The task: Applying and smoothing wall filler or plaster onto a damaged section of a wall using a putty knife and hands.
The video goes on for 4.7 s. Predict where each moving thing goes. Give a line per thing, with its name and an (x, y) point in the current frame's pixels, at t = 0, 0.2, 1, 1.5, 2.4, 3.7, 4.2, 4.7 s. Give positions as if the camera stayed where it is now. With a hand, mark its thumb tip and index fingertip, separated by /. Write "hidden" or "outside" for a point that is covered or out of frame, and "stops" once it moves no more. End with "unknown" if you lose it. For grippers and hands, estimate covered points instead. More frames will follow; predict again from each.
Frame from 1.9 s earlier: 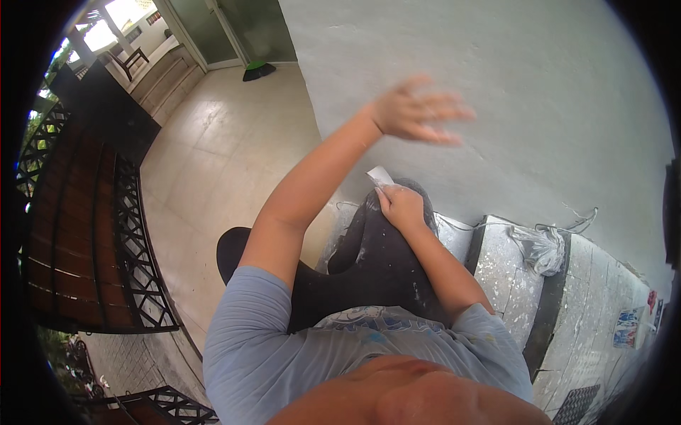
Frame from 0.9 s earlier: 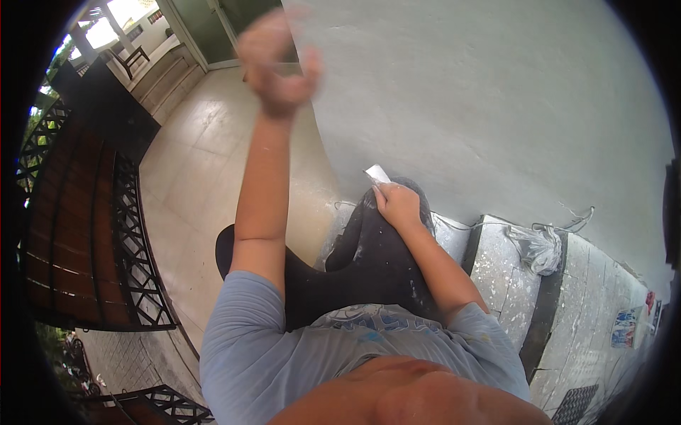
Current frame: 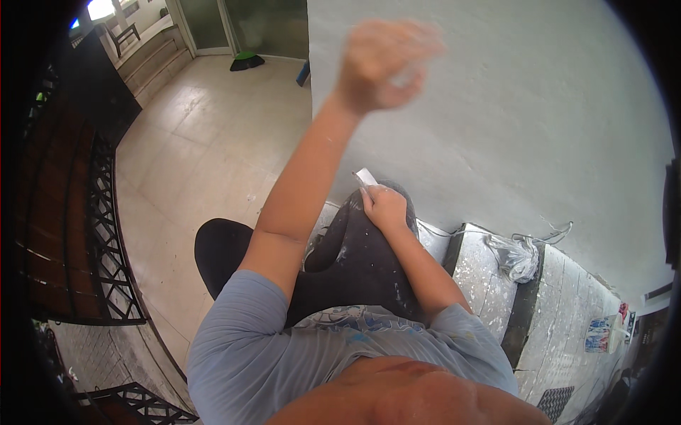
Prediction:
left hand: (417, 65)/(430, 47) outside outside (506, 90)/(533, 94) outside unknown

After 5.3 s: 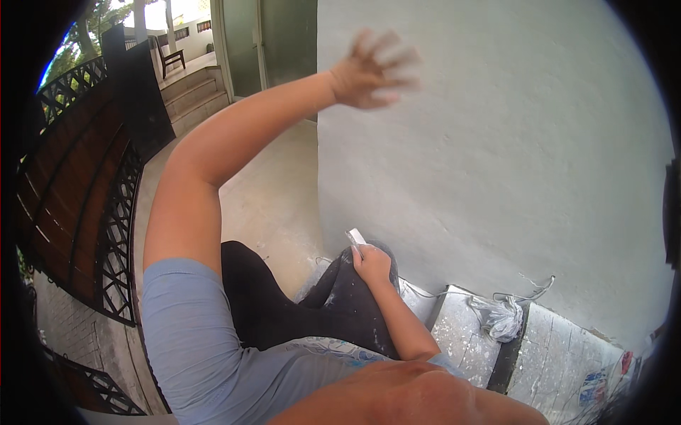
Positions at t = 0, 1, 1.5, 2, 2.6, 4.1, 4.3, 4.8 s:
left hand: (397, 99)/(418, 86) (322, 27)/(289, 26) (368, 269)/(375, 254) (349, 274)/(351, 260) (335, 141)/(339, 132) (341, 92)/(313, 60) (373, 140)/(391, 110) (327, 82)/(299, 71)

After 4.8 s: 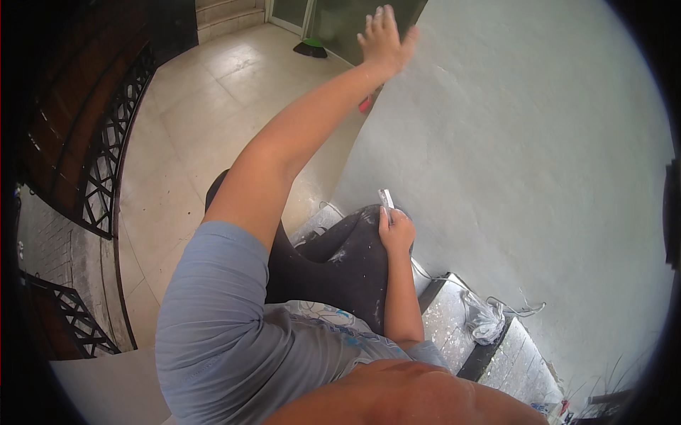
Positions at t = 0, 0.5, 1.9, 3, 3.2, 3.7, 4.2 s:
left hand: (423, 32)/(392, 8) (427, 46)/(406, 12) (486, 124)/(513, 109) (349, 36)/(321, 27) (364, 41)/(341, 18) (456, 81)/(472, 66) (436, 60)/(438, 29)

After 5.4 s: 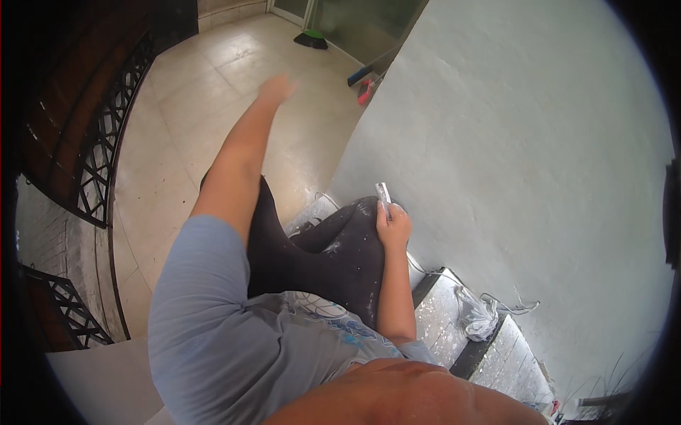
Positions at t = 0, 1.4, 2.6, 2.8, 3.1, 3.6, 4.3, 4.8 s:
white plaster-covered scraper: (384, 197) (361, 189) (382, 196) stops
left hand: (301, 85)/(287, 81) (282, 154)/(280, 138) (298, 151)/(330, 141) (292, 149)/(322, 145) (294, 152)/(309, 142) (302, 117)/(299, 128) (273, 80)/(292, 89) (237, 81)/(279, 79)
right hand: (380, 204)/(386, 213) (357, 201)/(367, 209) (379, 202)/(385, 211) stops

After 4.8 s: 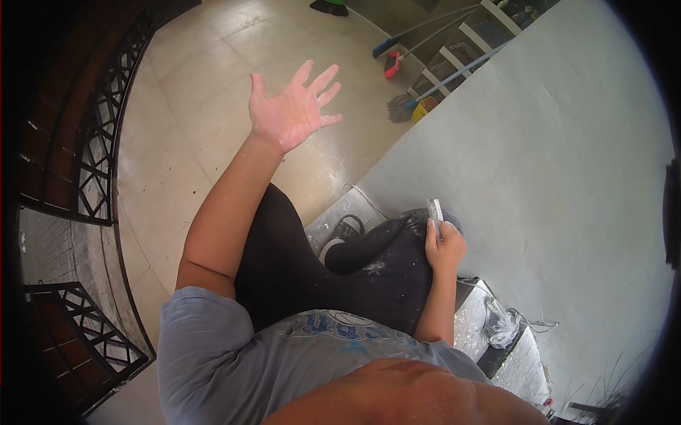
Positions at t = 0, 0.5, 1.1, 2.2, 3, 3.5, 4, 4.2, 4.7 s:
white plaster-covered scraper: (435, 215) (435, 214) (435, 214) (431, 214) (393, 203) (389, 196) (385, 198) (384, 197) (380, 198)
left hand: (257, 70)/(317, 64) (300, 64)/(320, 60) (291, 70)/(288, 88) (369, 150)/(377, 107) (384, 199)/(398, 184) (382, 195)/(396, 179) stops
right hand: (434, 221)/(441, 234) (434, 221)/(441, 234) (434, 222)/(441, 232) (429, 221)/(434, 227) (557, 182)/(588, 178) (513, 202)/(522, 191) (460, 212)/(451, 197) (517, 200)/(513, 189) (497, 183)/(509, 160)

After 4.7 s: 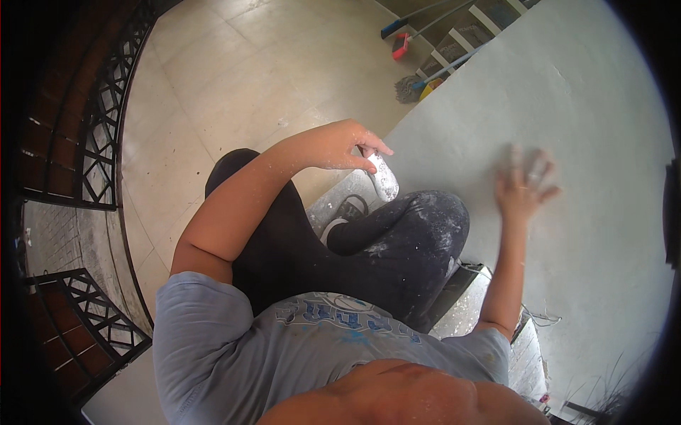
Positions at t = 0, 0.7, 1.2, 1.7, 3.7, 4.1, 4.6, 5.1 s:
white plaster-covered scraper: (381, 176) (377, 178) (374, 177) (370, 177) (362, 175) stops
left hand: (377, 174)/(393, 156) (371, 176)/(388, 159) (373, 174)/(389, 157) (366, 169)/(382, 152) (360, 171)/(378, 155) stops
right hand: (505, 167)/(518, 143) (575, 217)/(602, 231) (492, 219)/(503, 197) (528, 225)/(558, 221) (495, 225)/(520, 219) (499, 223)/(524, 218) (506, 231)/(529, 229) (512, 231)/(536, 231)

